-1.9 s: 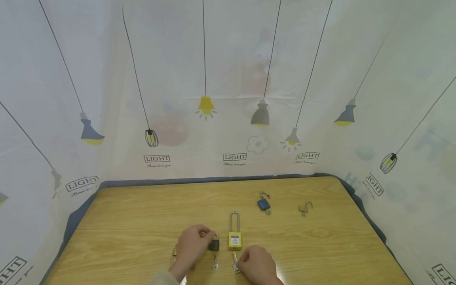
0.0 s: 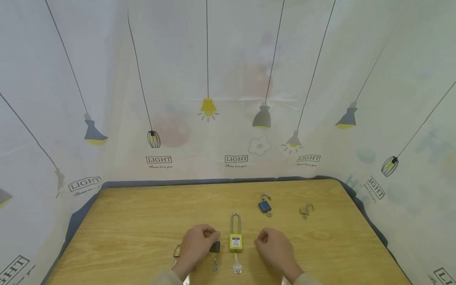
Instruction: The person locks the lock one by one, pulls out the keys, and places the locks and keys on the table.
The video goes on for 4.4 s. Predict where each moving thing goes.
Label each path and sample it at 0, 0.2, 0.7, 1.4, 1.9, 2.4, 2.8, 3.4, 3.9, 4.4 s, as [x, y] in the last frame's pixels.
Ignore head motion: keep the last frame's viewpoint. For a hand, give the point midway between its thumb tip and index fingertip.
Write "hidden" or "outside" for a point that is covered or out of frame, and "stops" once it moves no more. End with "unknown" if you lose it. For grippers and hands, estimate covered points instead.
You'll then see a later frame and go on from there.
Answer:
blue padlock: [264, 206] [264, 206] [264, 206] [263, 204] [263, 205] [263, 207] [262, 216] [252, 229] stops
round-headed silver key: [269, 215] [269, 215] hidden hidden hidden hidden [266, 227] [256, 243] stops
left hand: [220, 230] [221, 229] [226, 228] [226, 230] [226, 231] [227, 230] [231, 226] [246, 210] [259, 209] [257, 211]
right hand: [256, 236] [263, 223] [267, 204] [263, 203] [262, 203] [262, 209] [260, 215] [250, 227] stops

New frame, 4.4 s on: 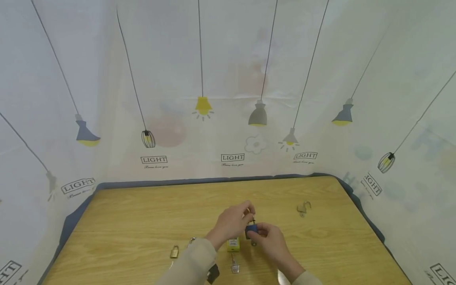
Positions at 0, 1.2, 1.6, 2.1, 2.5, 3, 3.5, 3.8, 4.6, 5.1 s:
blue padlock: [252, 229] [250, 229] [250, 229] [251, 229] [249, 231] [251, 226] [252, 223] [252, 224] [252, 223] [254, 220]
left hand: [253, 210] [250, 211] [250, 214] [250, 216] [249, 216] [245, 221] [253, 233] [253, 231] [252, 231] [252, 237]
right hand: [248, 225] [247, 225] [246, 225] [247, 225] [245, 227] [248, 225] [250, 219] [250, 220] [250, 219] [252, 215]

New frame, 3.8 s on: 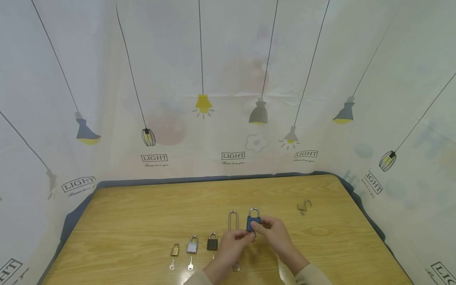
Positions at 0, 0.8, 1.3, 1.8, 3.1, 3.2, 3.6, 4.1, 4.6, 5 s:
blue padlock: [253, 222] [252, 222] [255, 218] [256, 222] [255, 235] stops
round-headed silver key: [253, 235] [252, 235] [252, 237] [251, 248] [253, 252] stops
left hand: [254, 230] [253, 229] [252, 236] [252, 246] [253, 252] stops
right hand: [250, 218] [250, 217] [253, 214] [255, 216] [256, 231] [257, 231] [258, 232] [261, 227] [266, 226] [267, 227]

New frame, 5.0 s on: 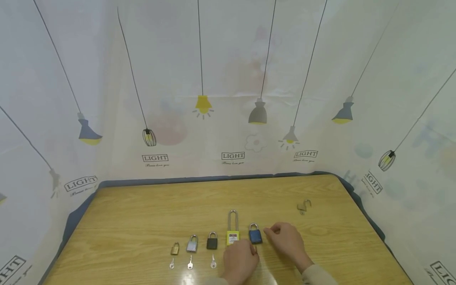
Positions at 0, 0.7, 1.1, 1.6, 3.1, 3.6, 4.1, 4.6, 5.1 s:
small brass padlock: [302, 206] [302, 206] [302, 206] [302, 206] [297, 203] [288, 206] [271, 217] [255, 223] [253, 226]
left hand: [254, 251] [256, 251] [253, 242] [232, 234] [225, 238] [229, 235] [238, 224] [254, 214] [253, 214]
right hand: [266, 226] [268, 226] [275, 220] [299, 207] [296, 203] [285, 205] [268, 216] [254, 224] [252, 224]

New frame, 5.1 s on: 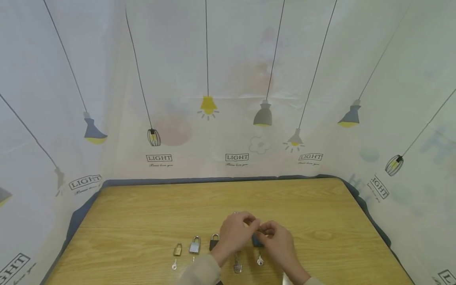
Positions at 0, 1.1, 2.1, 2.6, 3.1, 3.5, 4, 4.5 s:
left hand: [257, 217] [253, 220] [254, 219] [255, 222] [253, 223] [250, 224] stops

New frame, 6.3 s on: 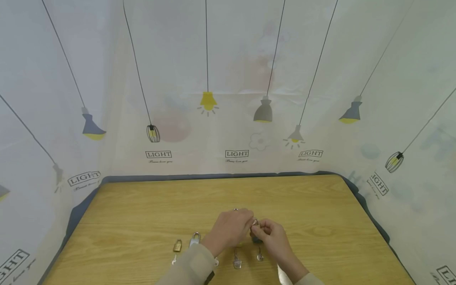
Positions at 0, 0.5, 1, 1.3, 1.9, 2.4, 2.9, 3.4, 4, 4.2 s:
small brass padlock: [254, 225] [255, 227] [263, 223] [267, 221] [267, 224] [267, 224] [267, 226] [264, 226] [269, 218] [270, 218]
left hand: [250, 219] [251, 221] [258, 223] [266, 231] [270, 231] [269, 231] [268, 232] [266, 233] [269, 235] [269, 237]
right hand: [252, 223] [252, 225] [260, 220] [264, 217] [265, 221] [265, 221] [264, 222] [262, 223] [265, 214] [266, 214]

